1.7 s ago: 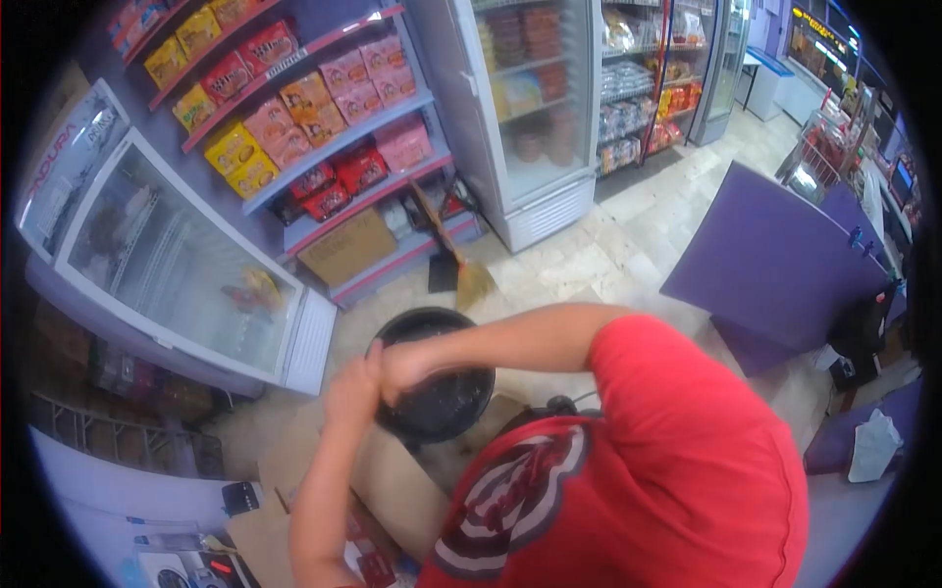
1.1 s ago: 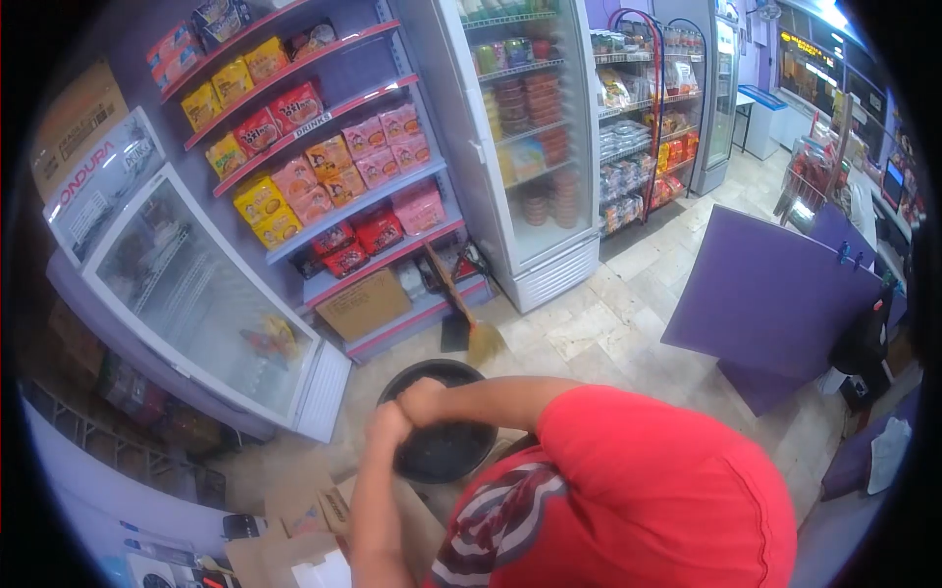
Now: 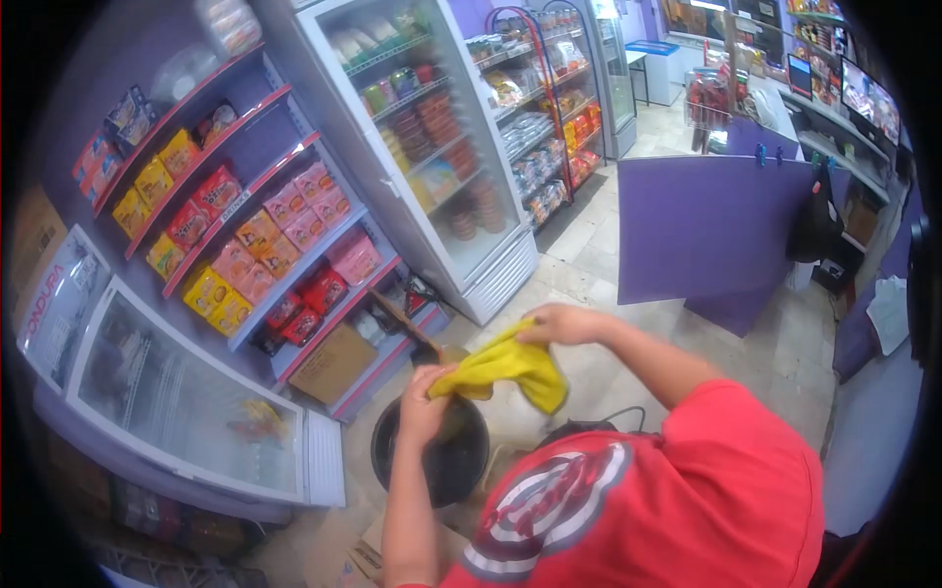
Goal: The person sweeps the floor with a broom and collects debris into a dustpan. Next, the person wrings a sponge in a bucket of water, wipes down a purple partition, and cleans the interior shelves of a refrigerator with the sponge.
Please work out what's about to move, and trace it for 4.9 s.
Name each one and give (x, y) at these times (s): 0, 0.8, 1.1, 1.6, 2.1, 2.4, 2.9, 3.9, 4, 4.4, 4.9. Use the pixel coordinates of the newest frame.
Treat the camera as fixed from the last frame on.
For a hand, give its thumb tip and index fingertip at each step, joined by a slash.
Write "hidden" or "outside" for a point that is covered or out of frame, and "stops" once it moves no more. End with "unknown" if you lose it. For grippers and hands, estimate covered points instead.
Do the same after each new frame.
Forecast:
yellow and grey cleaning cloth: (508, 365) (773, 264) (785, 274) (749, 331) (743, 199) (799, 207) (798, 209) (787, 213) (810, 201) (802, 196) (742, 214)
purple swinging partition door: (714, 231) (714, 231) (714, 231) (702, 218) (730, 241) (717, 241) (722, 247) (720, 249) (721, 245) (721, 249) (730, 256)
left hand: (445, 383)/(449, 371) (755, 287)/(755, 273) (807, 294)/(818, 286) (676, 154)/(684, 142) (708, 198)/(713, 189) (702, 193)/(707, 188) (713, 196)/(713, 198) (717, 204)/(720, 203) (719, 207)/(723, 205) (725, 213)/(729, 209) (728, 216)/(725, 214)
right hand: (522, 341)/(524, 336) (777, 273)/(762, 259) (794, 284)/(784, 286) (747, 315)/(755, 308) (739, 191)/(753, 186) (801, 203)/(800, 201) (789, 204)/(792, 197) (791, 205)/(794, 197) (800, 197)/(802, 190) (797, 192)/(798, 185) (747, 216)/(734, 204)

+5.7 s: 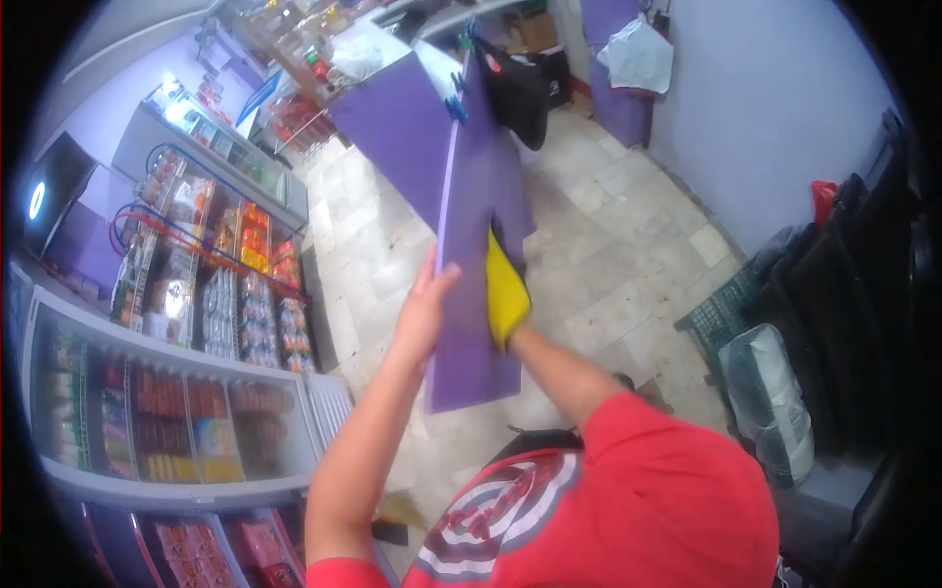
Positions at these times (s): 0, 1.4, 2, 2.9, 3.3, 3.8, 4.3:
yellow and grey cleaning cloth: (505, 290) (846, 180) (691, 228) (285, 388) (165, 309) (106, 354) (163, 465)
purple swinging partition door: (475, 257) (594, 107) (594, 107) (594, 107) hidden hidden hidden
left hand: (446, 266)/(443, 247) (749, 220)/(740, 209) (724, 231)/(701, 183) (289, 403)/(259, 394) (226, 481)/(217, 489) (175, 493)/(177, 503) (171, 500)/(172, 501)
right hand: (486, 268)/(486, 242) (842, 167)/(835, 161) (715, 209)/(683, 190) (283, 386)/(254, 390) (165, 347)/(153, 326) (106, 370)/(93, 352) (165, 462)/(160, 471)

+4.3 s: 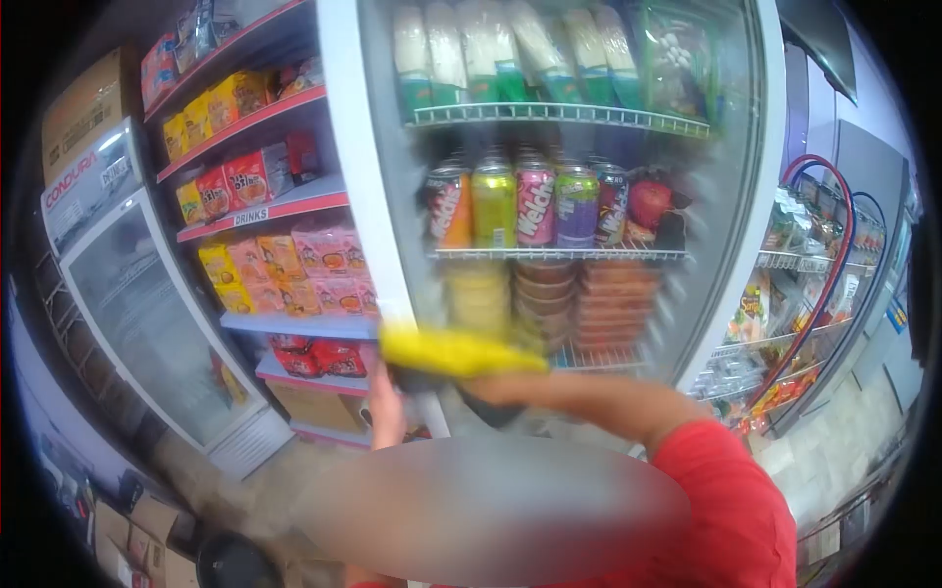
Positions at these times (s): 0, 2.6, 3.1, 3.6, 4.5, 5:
yellow and grey cleaning cloth: (456, 363) hidden hidden (542, 489) (505, 583) outside
glass refrigerator door: (548, 220) (548, 220) (548, 220) (548, 220) (573, 502) (674, 545)

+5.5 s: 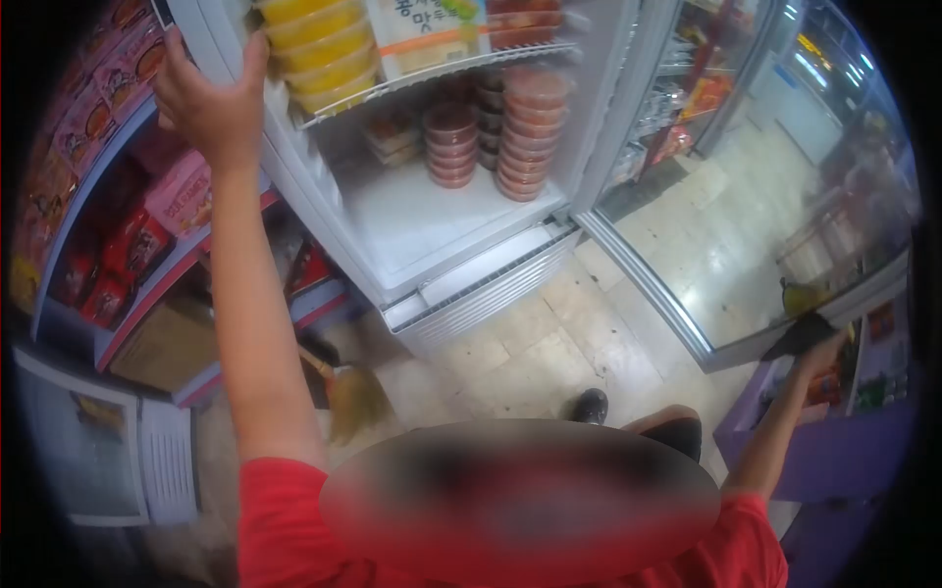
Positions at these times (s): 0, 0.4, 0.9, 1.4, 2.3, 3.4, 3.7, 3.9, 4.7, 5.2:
yellow and grey cleaning cloth: (807, 320) (551, 207) (410, 189) (365, 172) (482, 228) (393, 188) (398, 221) (397, 216) (397, 216) (373, 170)
glass refrigerator door: (758, 184) (656, 176) stops
small stack of clear rectangular food packs: (395, 140) (395, 140) (395, 140) (395, 140) (395, 140) (395, 140) (395, 140) (389, 136) (413, 126) (411, 128)
left hand: (266, 39)/(184, 32) (274, 37)/(187, 34) (287, 93)/(224, 90) (295, 81)/(238, 79) (285, 108)/(222, 101) (439, 240)/(411, 219) stops
right hand: (835, 326)/(844, 324) (529, 263)/(539, 215) (383, 217)/(381, 192) (341, 181)/(336, 172) (497, 189)/(485, 189) (390, 197)/(381, 191) (383, 197)/(373, 185) (360, 146)/(355, 133) (389, 149)/(387, 137) (361, 185)/(370, 164)

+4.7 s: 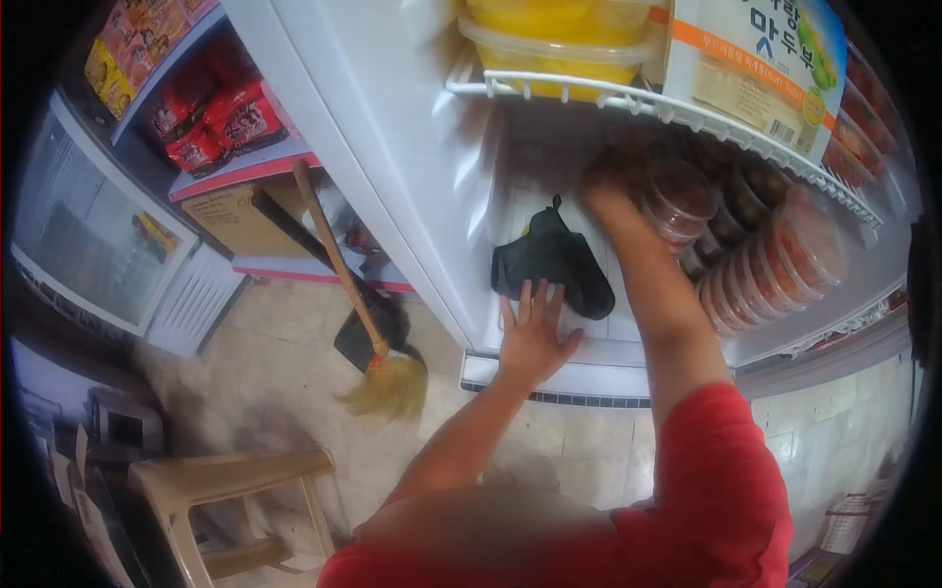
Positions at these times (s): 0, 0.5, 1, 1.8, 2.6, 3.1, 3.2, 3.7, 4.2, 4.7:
yellow and grey cleaning cloth: (551, 265) (556, 181) (541, 176) (676, 342) (579, 189) (574, 213) (554, 197) (622, 353) (554, 348) (702, 396)
left hand: (581, 332)/(562, 288) (581, 334)/(560, 286) (586, 339)/(565, 285) (567, 318)/(549, 281) (552, 309)/(546, 273) (554, 321)/(545, 284) (554, 315)/(543, 276) (554, 316)/(544, 284) (514, 385)/(511, 351) (495, 419)/(501, 385)
right hand: (589, 168)/(594, 152) (533, 192)/(558, 172) (531, 184)/(529, 174) (691, 330)/(701, 308) (568, 172)/(567, 167) (568, 194)/(568, 194) (540, 196)/(540, 193) (604, 356)/(604, 356) (534, 352)/(529, 341) (702, 417)/(701, 406)

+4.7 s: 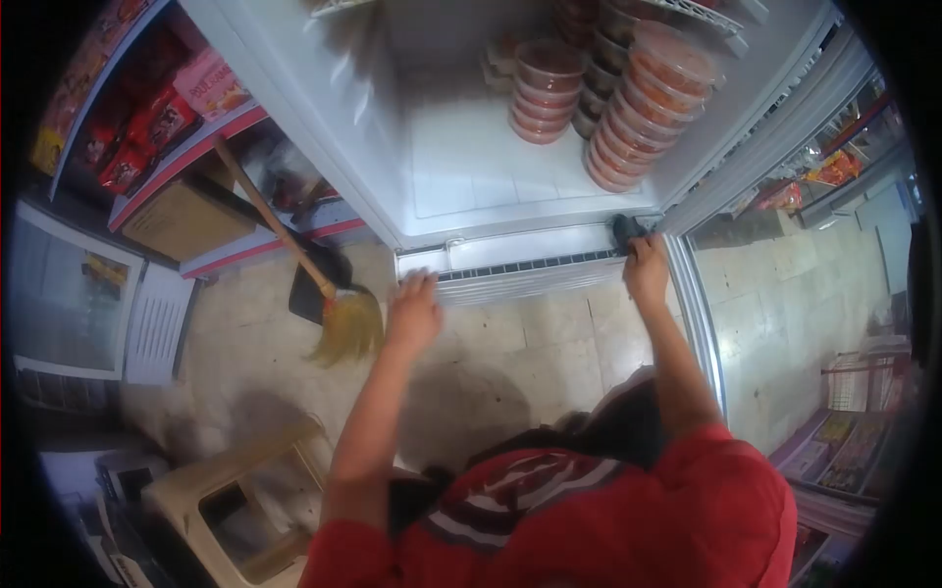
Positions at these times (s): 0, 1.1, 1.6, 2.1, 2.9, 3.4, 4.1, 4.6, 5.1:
yellow and grey cleaning cloth: (630, 235) (600, 244) (637, 228) (495, 195) (447, 220) (525, 169) (632, 232) (484, 258) (600, 331)
left hand: (436, 301)/(432, 266) (453, 332)/(438, 275) (456, 330)/(439, 271) (458, 331)/(439, 270) (463, 338)/(436, 282) (467, 333)/(439, 271) (458, 326)/(439, 268) (435, 314)/(440, 271) (437, 286)/(446, 269)
right hand: (637, 254)/(632, 245) (591, 260)/(581, 235) (666, 239)/(670, 234) (492, 220)/(484, 207) (467, 199)/(461, 190) (484, 181)/(512, 153) (636, 256)/(635, 232) (504, 287)/(491, 268) (629, 318)/(623, 318)

